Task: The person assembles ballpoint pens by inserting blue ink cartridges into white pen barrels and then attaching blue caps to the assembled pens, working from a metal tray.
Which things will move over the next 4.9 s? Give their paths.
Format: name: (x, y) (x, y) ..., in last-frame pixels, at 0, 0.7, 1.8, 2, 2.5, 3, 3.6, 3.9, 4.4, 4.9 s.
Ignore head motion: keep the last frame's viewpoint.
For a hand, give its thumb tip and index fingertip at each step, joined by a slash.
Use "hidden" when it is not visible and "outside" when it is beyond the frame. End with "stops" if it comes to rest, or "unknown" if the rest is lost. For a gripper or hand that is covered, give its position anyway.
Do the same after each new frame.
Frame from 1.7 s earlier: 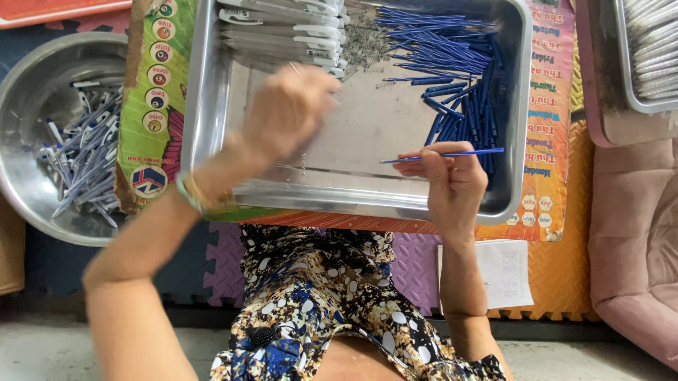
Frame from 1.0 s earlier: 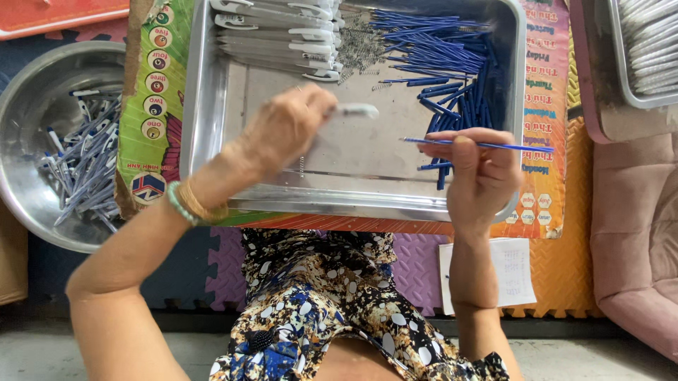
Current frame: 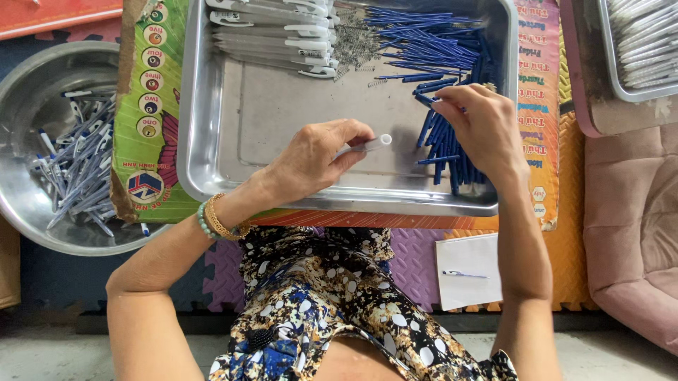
white pen barrel: (358, 149) (361, 128) (360, 149) (357, 149) (354, 149) (352, 149) (353, 147) (354, 146) (330, 143) (337, 153)
blue pen cap plunger: hidden (413, 135) (439, 119) (437, 120) (425, 126) (422, 129) (421, 124) (398, 130) (364, 118) (366, 134)
left hand: (365, 155)/(376, 141) (372, 151)/(374, 115) (366, 160)/(383, 133) (364, 158)/(381, 132) (359, 159)/(376, 137) (356, 159)/(372, 137) (358, 156)/(374, 134) (358, 156)/(375, 132) (324, 146)/(343, 136) (329, 153)/(347, 144)
right hand: (439, 102)/(439, 91) (420, 139)/(415, 132) (461, 111)/(455, 109) (458, 113)/(451, 111) (429, 122)/(425, 121) (425, 129)/(426, 127) (422, 129)/(440, 106) (399, 152)/(405, 118) (409, 143)/(420, 99) (366, 155)/(365, 125)

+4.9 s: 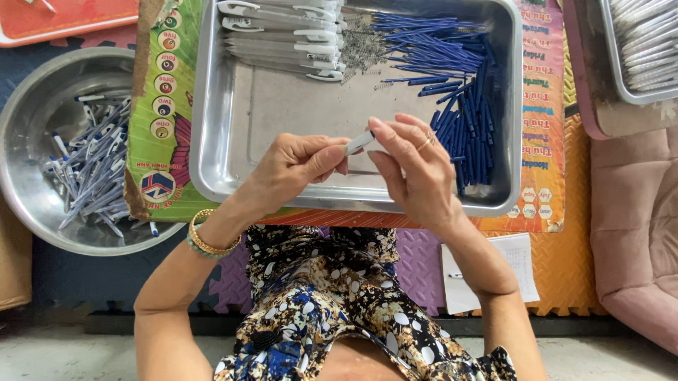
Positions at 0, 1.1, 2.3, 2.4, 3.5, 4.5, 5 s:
thin blue ink cartridge: hidden hidden (467, 130) (467, 131) (466, 143) (505, 115) hidden
small metal spring: hidden hidden (398, 130) (397, 130) (412, 141) (426, 111) hidden
left hand: (336, 152)/(353, 143) (286, 108)/(291, 81) (393, 130)/(404, 126) (391, 131)/(402, 127) (343, 78)/(351, 52) (384, 129)/(392, 109) (397, 135)/(396, 115)
right hand: (372, 153)/(372, 123) (407, 71)/(400, 71) (432, 131)/(430, 124) (435, 131)/(433, 124) (434, 142)/(427, 135) (447, 111)/(451, 105) (443, 105)/(448, 69)

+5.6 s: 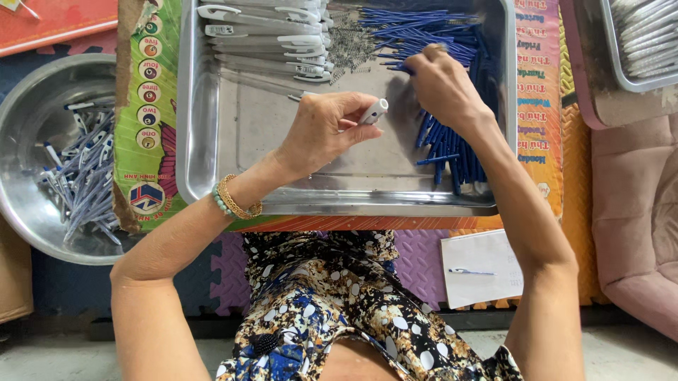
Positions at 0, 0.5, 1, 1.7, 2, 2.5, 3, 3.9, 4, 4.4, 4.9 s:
white pen barrel: (360, 121) (358, 117) (358, 123) (359, 135) (357, 139) (356, 140) (356, 145) (333, 141) (333, 142) (330, 147) (333, 141)
blue pen cap plunger: hidden (407, 124) (447, 102) (420, 116) (414, 118) (417, 121) (420, 123) (417, 122) (413, 124) (403, 130) (398, 122)
left hand: (382, 132)/(380, 114) (381, 122)/(382, 109) (380, 129)/(384, 113) (384, 142)/(393, 119) (384, 143)/(393, 120) (377, 143)/(390, 121) (375, 149)/(388, 127) (352, 148)/(361, 128) stops
right hand: (424, 74)/(408, 63) (400, 120)/(390, 109) (459, 96)/(457, 86) (423, 115)/(415, 98) (416, 114)/(406, 101) (411, 118)/(408, 110) (413, 119)/(412, 114) (429, 116)/(426, 111) (419, 118)/(417, 110) (399, 130)/(395, 116) (405, 140)/(415, 111)

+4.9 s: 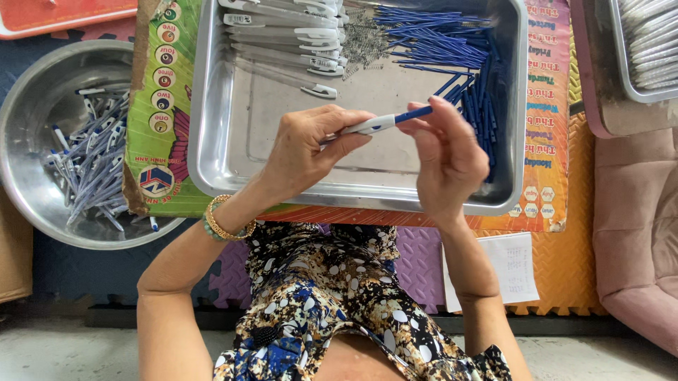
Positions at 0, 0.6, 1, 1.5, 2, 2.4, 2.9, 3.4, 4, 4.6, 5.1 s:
white pen barrel: (347, 130) (140, 88) hidden hidden hidden hidden hidden hidden hidden hidden hidden
white pen barrel: (286, 80) (286, 80) (286, 80) (286, 80) (286, 80) (286, 80) (286, 80) (290, 99) (361, 145) (356, 145) (347, 142)
thin blue ink cartridge: hidden hidden hidden hidden (480, 143) (444, 164) (419, 166) (441, 149) (465, 137) hidden hidden
small metal spring: hidden (289, 157) (289, 157) (314, 153) (343, 149) (368, 163) (371, 170) (388, 155) hidden hidden hidden
left hand: (367, 136)/(373, 118) (177, 108)/(177, 81) (69, 124)/(10, 88) (285, 146)/(295, 150) (331, 153)/(338, 152) (355, 163)/(367, 159) (363, 174)/(373, 164) (318, 97)/(316, 95) (375, 147)/(392, 133) (366, 150)/(380, 127) (360, 145)/(371, 126)
right hand: (420, 131)/(431, 102) (464, 102)/(463, 82) (438, 77)/(441, 65) (442, 63)/(435, 55) (455, 142)/(440, 136) (427, 164)/(430, 157) (392, 167)/(389, 162) (416, 149)/(414, 147) (437, 137)/(431, 133) (439, 102)/(434, 89) (427, 102)/(426, 97)

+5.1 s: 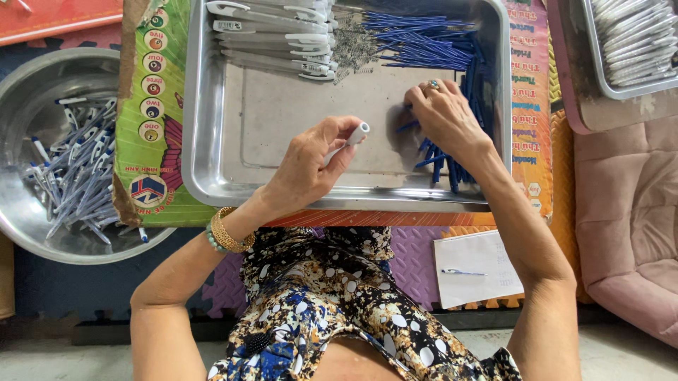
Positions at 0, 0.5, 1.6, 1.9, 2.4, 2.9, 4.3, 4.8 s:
white pen barrel: (343, 147) (338, 150) (333, 154) (330, 155) (331, 153) (333, 154) (23, 153) hidden
blue pen cap plunger: hidden (392, 147) (398, 128) (388, 132) (389, 132) (389, 131) (7, 111) hidden
left hand: (354, 150)/(364, 130) (360, 153)/(362, 142) (359, 156)/(366, 134) (354, 157)/(363, 135) (355, 155)/(363, 134) (356, 154)/(363, 134) (47, 149)/(15, 127) (218, 103)/(214, 73)
right hand: (416, 105)/(414, 100) (376, 146)/(372, 135) (401, 125)/(400, 119) (388, 128)/(388, 120) (383, 130)/(383, 123) (383, 129)/(384, 124) (446, 98)/(446, 84) (453, 72)/(443, 64)

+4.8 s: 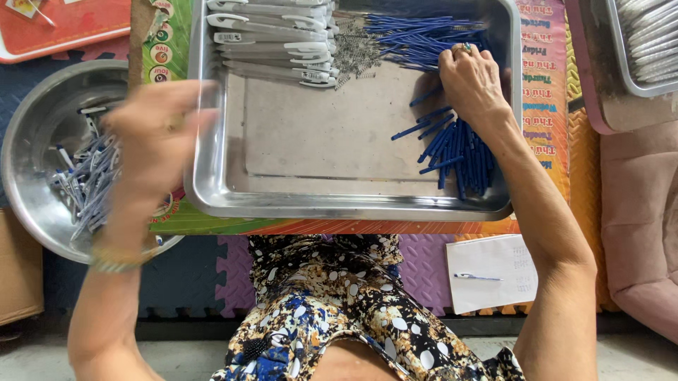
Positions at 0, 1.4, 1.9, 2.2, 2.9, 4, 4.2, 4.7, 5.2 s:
white pen barrel: hidden hidden hidden hidden (332, 113) (350, 159) (351, 155) (355, 148) (354, 156)
thin blue ink cartridge: hidden (442, 146) (439, 159) (430, 158) (450, 150) (418, 150) hidden hidden hidden
blue pen cap plunger: (411, 130) (411, 130) (411, 130) (411, 130) (411, 130) (411, 130) (411, 130) (412, 125) (432, 124)
small metal spring: hidden (379, 131) (389, 159) (388, 163) (397, 143) hidden hidden hidden hidden
left hand: (215, 113)/(209, 85) (374, 127)/(379, 126) (388, 156)/(395, 155) (386, 166)/(396, 159) (310, 133)/(331, 118) (364, 163)/(378, 146) (360, 160)/(374, 142) (352, 157)/(367, 133) (353, 162)/(369, 135)
right hand: (460, 72)/(450, 64) (471, 151)/(454, 147) (470, 156)/(445, 150) (455, 158)/(427, 151) (466, 153)/(444, 147) (402, 158)/(396, 133) (417, 126)/(408, 108) (416, 122)/(413, 95) (436, 109)/(438, 95)

